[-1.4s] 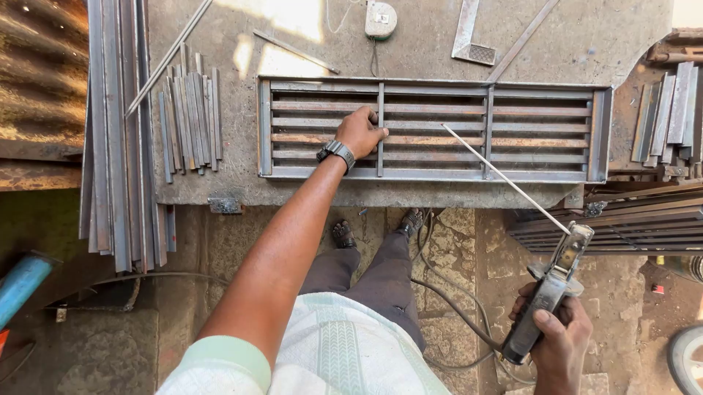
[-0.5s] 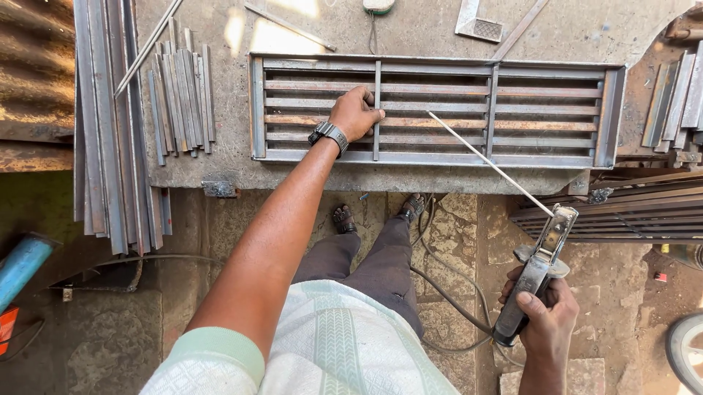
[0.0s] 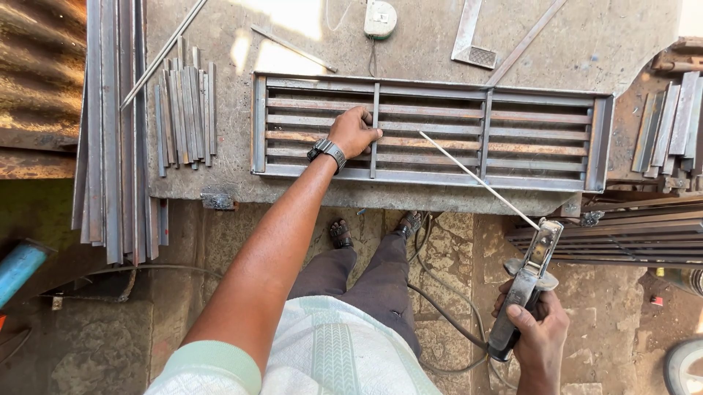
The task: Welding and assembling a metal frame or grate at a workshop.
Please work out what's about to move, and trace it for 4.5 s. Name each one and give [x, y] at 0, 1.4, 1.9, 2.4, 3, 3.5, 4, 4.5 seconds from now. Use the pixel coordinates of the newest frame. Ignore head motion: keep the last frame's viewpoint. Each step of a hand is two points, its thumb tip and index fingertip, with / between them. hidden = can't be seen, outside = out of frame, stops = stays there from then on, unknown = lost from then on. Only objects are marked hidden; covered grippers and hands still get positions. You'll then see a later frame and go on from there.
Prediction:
welding electrode holder with rod: [527, 285] [498, 260] [477, 241] [475, 239] [470, 232] [456, 212] stops
right hand: [511, 304]/[515, 284] [470, 278]/[495, 246] [436, 260]/[468, 230] [436, 258]/[468, 232] [433, 252]/[464, 228] [420, 235]/[450, 209] [415, 233]/[445, 207] [414, 234]/[443, 206]

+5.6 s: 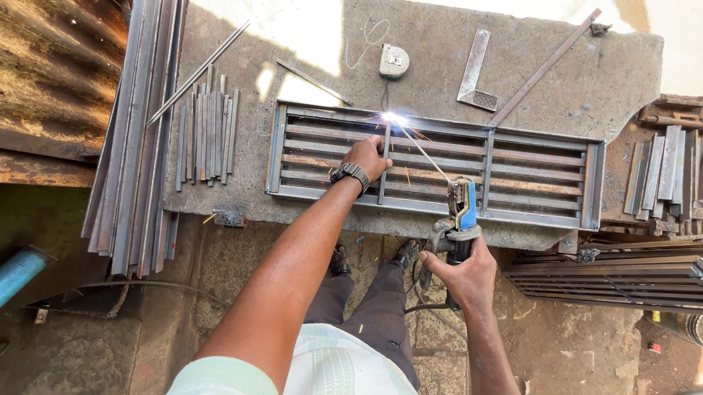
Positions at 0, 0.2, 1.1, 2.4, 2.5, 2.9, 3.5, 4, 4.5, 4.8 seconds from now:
welding electrode holder with rod: [461, 235] [462, 234] [464, 233] [626, 206] [613, 189] [546, 165] [522, 161] stops
left hand: [392, 163]/[382, 148] [392, 163]/[383, 147] [392, 163]/[381, 153] [403, 160]/[391, 149] [399, 157]/[386, 147] [386, 155]/[369, 149] [384, 153]/[366, 147] [373, 150]/[360, 146] [383, 151]/[364, 145] [383, 150]/[364, 145]
right hand: [424, 253]/[453, 233] [426, 254]/[453, 234] [427, 254]/[455, 230] [600, 240]/[625, 198] [595, 228]/[612, 199] [551, 200]/[545, 171] [530, 191]/[531, 172] [530, 187]/[530, 169] stops

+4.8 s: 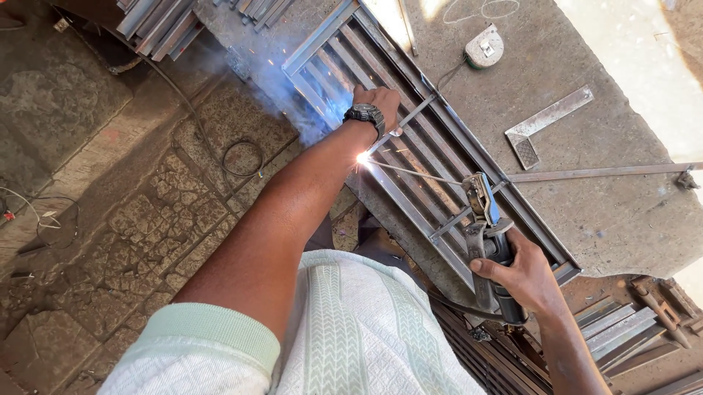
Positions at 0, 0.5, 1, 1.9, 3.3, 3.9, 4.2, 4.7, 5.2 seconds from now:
welding electrode holder with rod: [492, 239] [490, 237] [498, 233] [510, 235] outside outside outside stops
rectangular steel grate frame: [429, 168] [429, 168] [429, 168] [429, 168] [429, 168] [429, 168] [435, 185] [451, 170] [448, 159]
left hand: [398, 130]/[388, 110] [398, 131]/[387, 112] [400, 130]/[388, 107] [402, 133]/[391, 104] [337, 152]/[346, 121] [323, 145]/[342, 127] [335, 130]/[348, 125] [357, 93]/[366, 86] [410, 11]/[417, 0]
right hand: [475, 264]/[492, 253] [473, 260]/[490, 249] [489, 248]/[495, 242] [502, 230]/[492, 235] outside [612, 283]/[657, 294] [456, 301]/[474, 289] [499, 295]/[507, 284] [544, 274]/[562, 259]

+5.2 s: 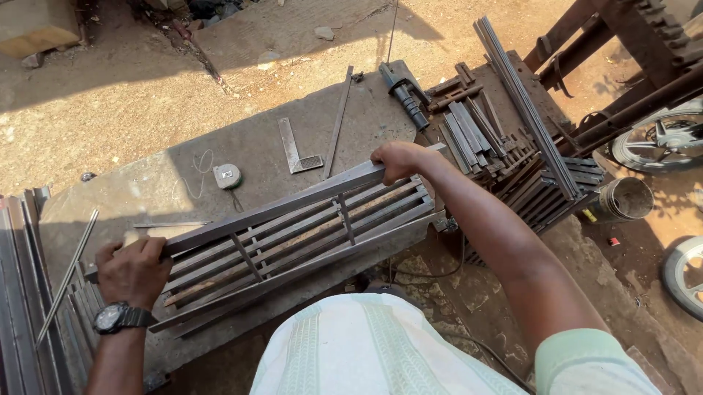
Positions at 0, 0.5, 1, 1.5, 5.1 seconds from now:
left hand: [169, 250]/[163, 244] [201, 251]/[199, 244] [208, 253]/[207, 245] [205, 257]/[204, 250] unknown
right hand: [390, 182]/[381, 169] [404, 236]/[393, 211] [410, 229]/[401, 222] [408, 225]/[397, 220] [543, 190]/[538, 196]

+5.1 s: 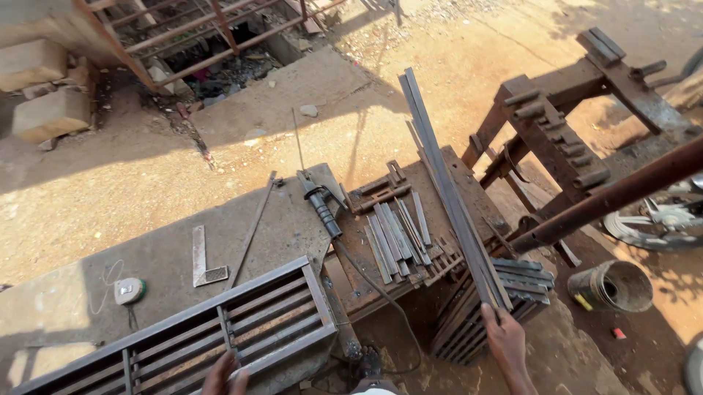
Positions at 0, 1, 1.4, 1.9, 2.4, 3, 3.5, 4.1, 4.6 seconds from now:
long rusty steel bar: [456, 197] outside outside outside outside [132, 386] [127, 388] outside outside
long gray steel bar: [456, 197] [13, 277] [56, 242] [96, 209] outside [247, 332] [258, 323] [216, 373] [225, 351]
long gray steel bar: [456, 197] [57, 261] [88, 231] [118, 202] [7, 320] [254, 329] [256, 325] hidden hidden
right hand: [484, 305]/[484, 309] [139, 392]/[146, 379] [110, 311]/[119, 302] [157, 303]/[162, 294] [151, 286]/[152, 277] [303, 312]/[300, 298] [313, 309]/[306, 292] [330, 312]/[329, 302] [335, 293]/[336, 279]

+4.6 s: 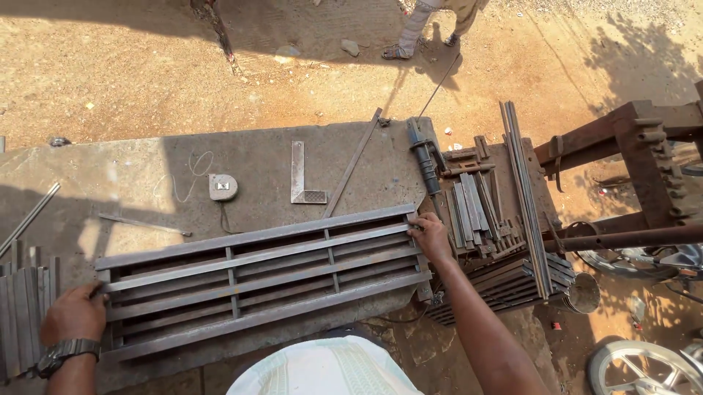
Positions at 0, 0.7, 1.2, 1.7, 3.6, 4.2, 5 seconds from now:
long rusty steel bar: [269, 283] [269, 283] [269, 283] [269, 283] [279, 278] [249, 295] [255, 291]
long gray steel bar: [261, 257] [261, 253] [253, 253] [244, 258] [254, 262] stops
left hand: [102, 295]/[96, 285] [106, 294]/[96, 283] [99, 278]/[88, 267] [92, 280]/[80, 268] [98, 304]/[94, 294] [79, 316]/[67, 311] [64, 335]/[52, 343]
right hand: [408, 231]/[411, 220] [405, 227]/[412, 214] [406, 212]/[411, 205] [402, 212]/[407, 206] [418, 228]/[420, 217] [411, 245]/[416, 235] [414, 253]/[418, 249]

